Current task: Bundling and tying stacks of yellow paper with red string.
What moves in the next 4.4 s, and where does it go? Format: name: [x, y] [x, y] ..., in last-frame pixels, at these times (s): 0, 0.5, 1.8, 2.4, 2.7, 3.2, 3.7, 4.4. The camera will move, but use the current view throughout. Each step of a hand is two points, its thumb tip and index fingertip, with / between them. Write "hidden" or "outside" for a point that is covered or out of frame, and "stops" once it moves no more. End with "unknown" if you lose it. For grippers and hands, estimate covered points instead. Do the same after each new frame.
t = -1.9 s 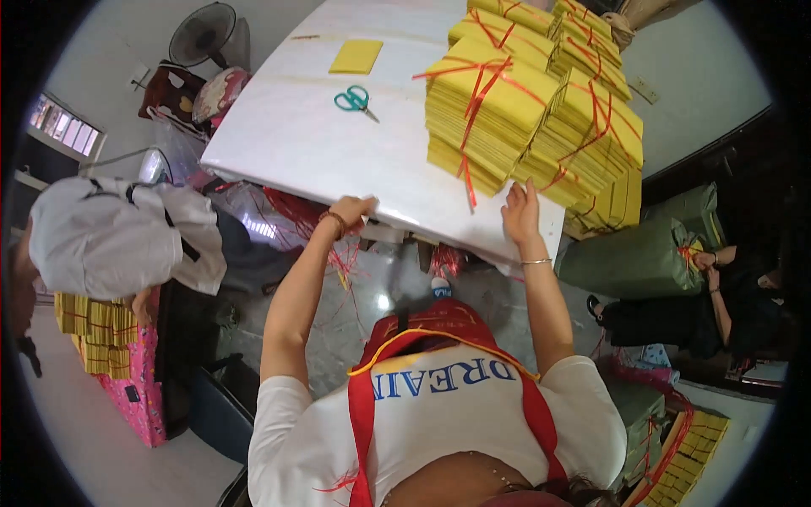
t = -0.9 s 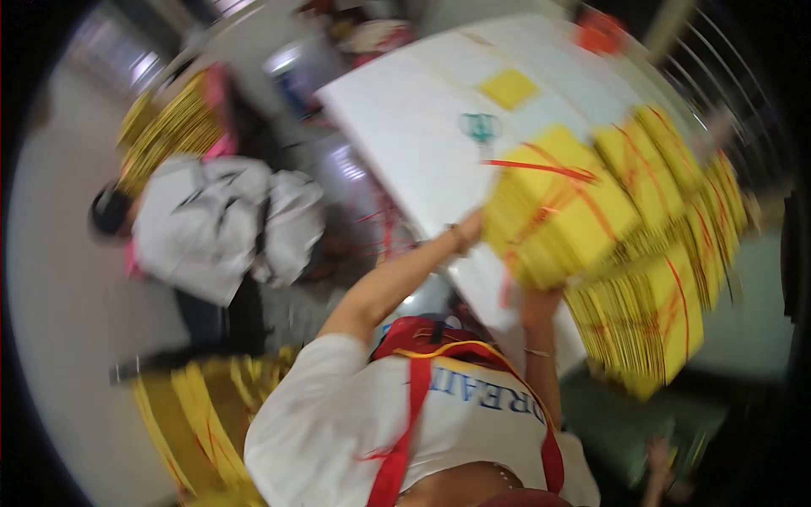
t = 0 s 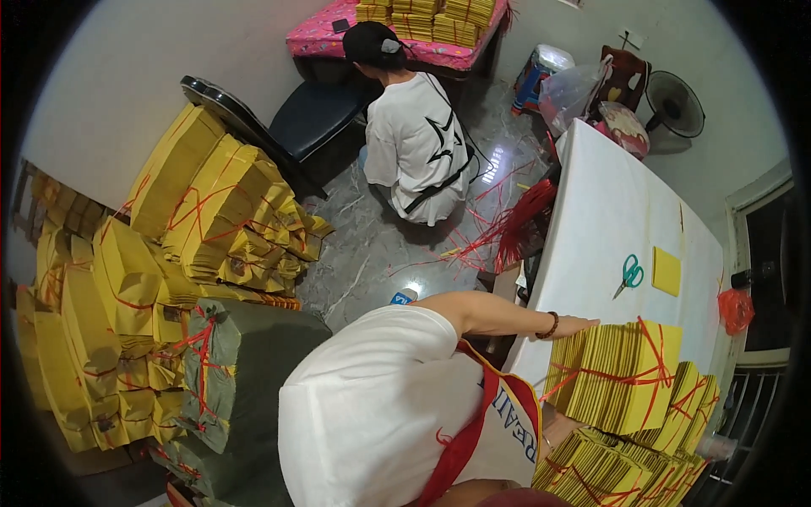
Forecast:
yellow paper bundle tied with red string: [617, 374] [618, 340] [397, 184] [388, 190] [367, 191] [327, 174] [295, 141] [302, 96]
left hand: [599, 322]/[594, 334] [568, 286]/[575, 296] [365, 193]/[379, 189] [352, 211]/[365, 211] [340, 221]/[352, 220] [313, 212]/[324, 210] [279, 179]/[289, 176] [285, 140]/[298, 139]
right hand: [602, 372]/[597, 355] [590, 329]/[581, 313] [456, 241]/[440, 223] [444, 219]/[430, 208] [430, 203]/[413, 199] [389, 180]/[374, 180] unknown

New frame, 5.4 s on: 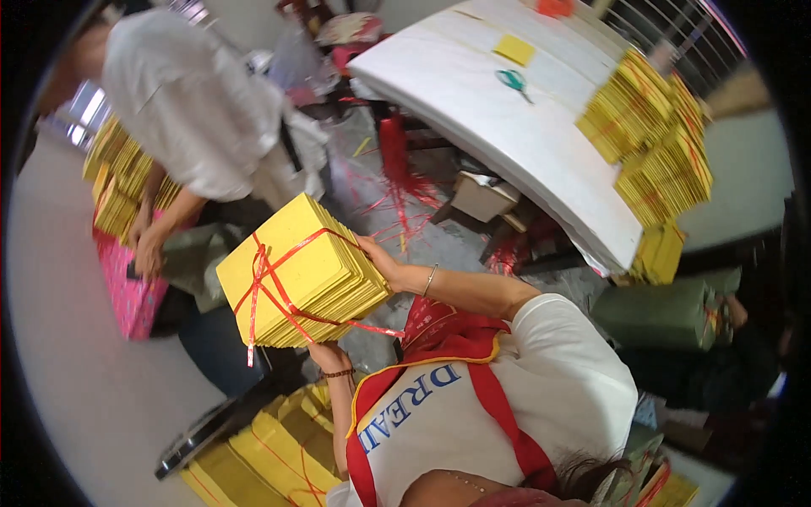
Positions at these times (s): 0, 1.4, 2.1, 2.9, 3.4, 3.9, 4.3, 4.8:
yellow paper bundle tied with red string: [302, 274] [617, 119] [629, 124] stops
left hand: [301, 331]/[305, 316] [559, 131]/[564, 138] unknown
right hand: [353, 232]/[339, 244] [617, 191]/[608, 190] [636, 223]/[631, 231] [663, 226]/[660, 229] [661, 223]/[654, 230] [656, 226]/[650, 242] [608, 288]/[603, 291] [612, 305]/[609, 302]

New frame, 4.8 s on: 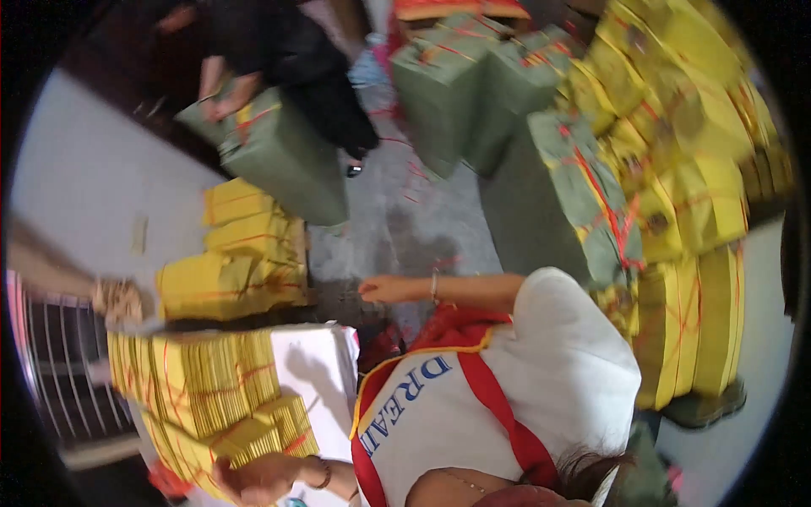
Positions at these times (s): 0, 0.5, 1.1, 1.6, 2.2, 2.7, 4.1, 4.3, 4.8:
left hand: [241, 496]/[209, 472] [337, 228]/[336, 219] [317, 211]/[317, 205] [388, 172]/[385, 163] [438, 158]/[432, 148] [446, 171]/[443, 160] [575, 300]/[585, 292] [581, 314]/[591, 307] [588, 335]/[599, 336]
right hand: [362, 300]/[357, 295] [476, 225]/[474, 224] [438, 202]/[438, 203] [489, 153]/[500, 141] [530, 155]/[541, 128] [535, 154]/[546, 128] [607, 339]/[623, 343] [609, 345]/[620, 347] [574, 386]/[576, 391]

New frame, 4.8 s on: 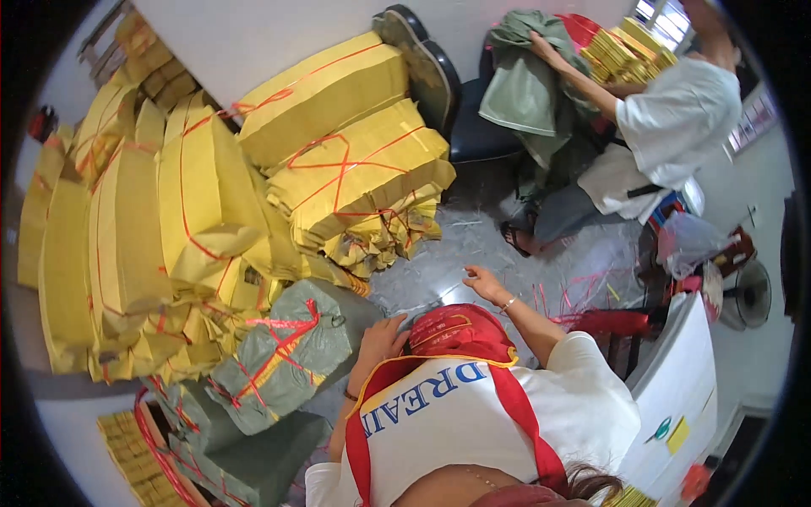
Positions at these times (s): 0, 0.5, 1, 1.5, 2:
left hand: [407, 335]/[403, 316] [421, 325]/[424, 309] [535, 150]/[535, 139] [550, 51]/[550, 45] [523, 76]/[529, 78]
right hand: [462, 282]/[464, 267] [493, 273]/[495, 263] [557, 176]/[556, 167] [565, 181]/[570, 169] [536, 130]/[535, 120]

